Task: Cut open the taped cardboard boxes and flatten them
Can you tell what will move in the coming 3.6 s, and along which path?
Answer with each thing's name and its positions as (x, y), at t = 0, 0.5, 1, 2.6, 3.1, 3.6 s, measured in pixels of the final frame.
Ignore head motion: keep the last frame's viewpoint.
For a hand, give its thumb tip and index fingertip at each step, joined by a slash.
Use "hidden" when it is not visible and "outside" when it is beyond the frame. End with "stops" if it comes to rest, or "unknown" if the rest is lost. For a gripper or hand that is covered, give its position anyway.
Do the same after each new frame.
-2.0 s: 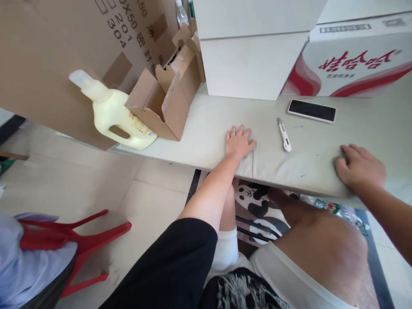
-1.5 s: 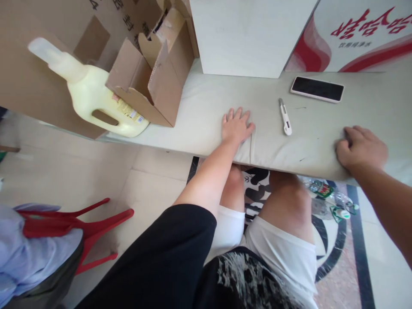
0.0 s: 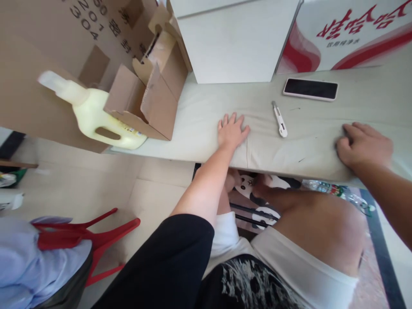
brown cardboard box: (143, 103) (143, 103) (143, 103) (230, 130) (224, 100) (221, 121)
white utility knife: (279, 119) (279, 119) (279, 119) (279, 119) (279, 119) (278, 109)
left hand: (247, 127)/(243, 116) (239, 118)/(238, 112) (115, 123)/(123, 121) (201, 100)/(210, 95) unknown
right hand: (340, 134)/(342, 127) (337, 135)/(340, 128) (203, 124)/(187, 98) (286, 101)/(272, 104) (273, 102)/(258, 88) (277, 100)/(263, 112)

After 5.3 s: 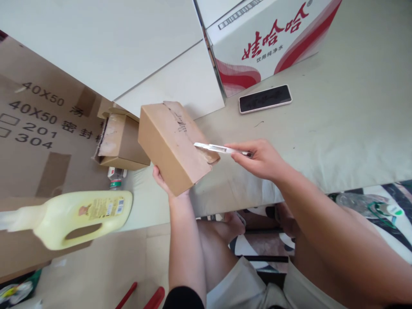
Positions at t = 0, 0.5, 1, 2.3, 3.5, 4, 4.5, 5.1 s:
brown cardboard box: hidden (162, 150) hidden (170, 149) (172, 146) (168, 145) stops
white utility knife: (222, 149) (219, 162) (217, 156) (219, 160) (222, 152) (221, 152) (220, 152) (219, 158)
right hand: (232, 154)/(220, 150) (230, 166)/(218, 166) (230, 158)/(219, 154) (228, 163)/(216, 163) (232, 156)/(221, 155) (231, 156)/(222, 154) (231, 157)/(221, 155) (230, 161)/(218, 161)

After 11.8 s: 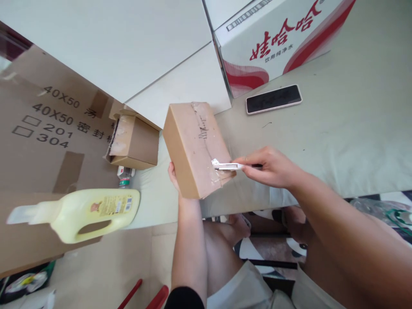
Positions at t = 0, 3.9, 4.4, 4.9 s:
brown cardboard box: (198, 149) hidden outside outside
white utility knife: (234, 166) (249, 126) stops
left hand: (169, 162)/(185, 153) (162, 167)/(172, 163) (161, 165)/(171, 160) (133, 194)/(144, 191)

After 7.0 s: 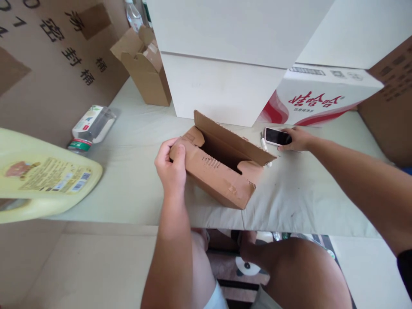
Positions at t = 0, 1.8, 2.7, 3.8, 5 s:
brown cardboard box: (219, 165) (240, 180) (238, 174) (242, 155) (196, 143)
left hand: (181, 145)/(182, 142) (231, 180)/(227, 172) (231, 172)/(218, 151) unknown

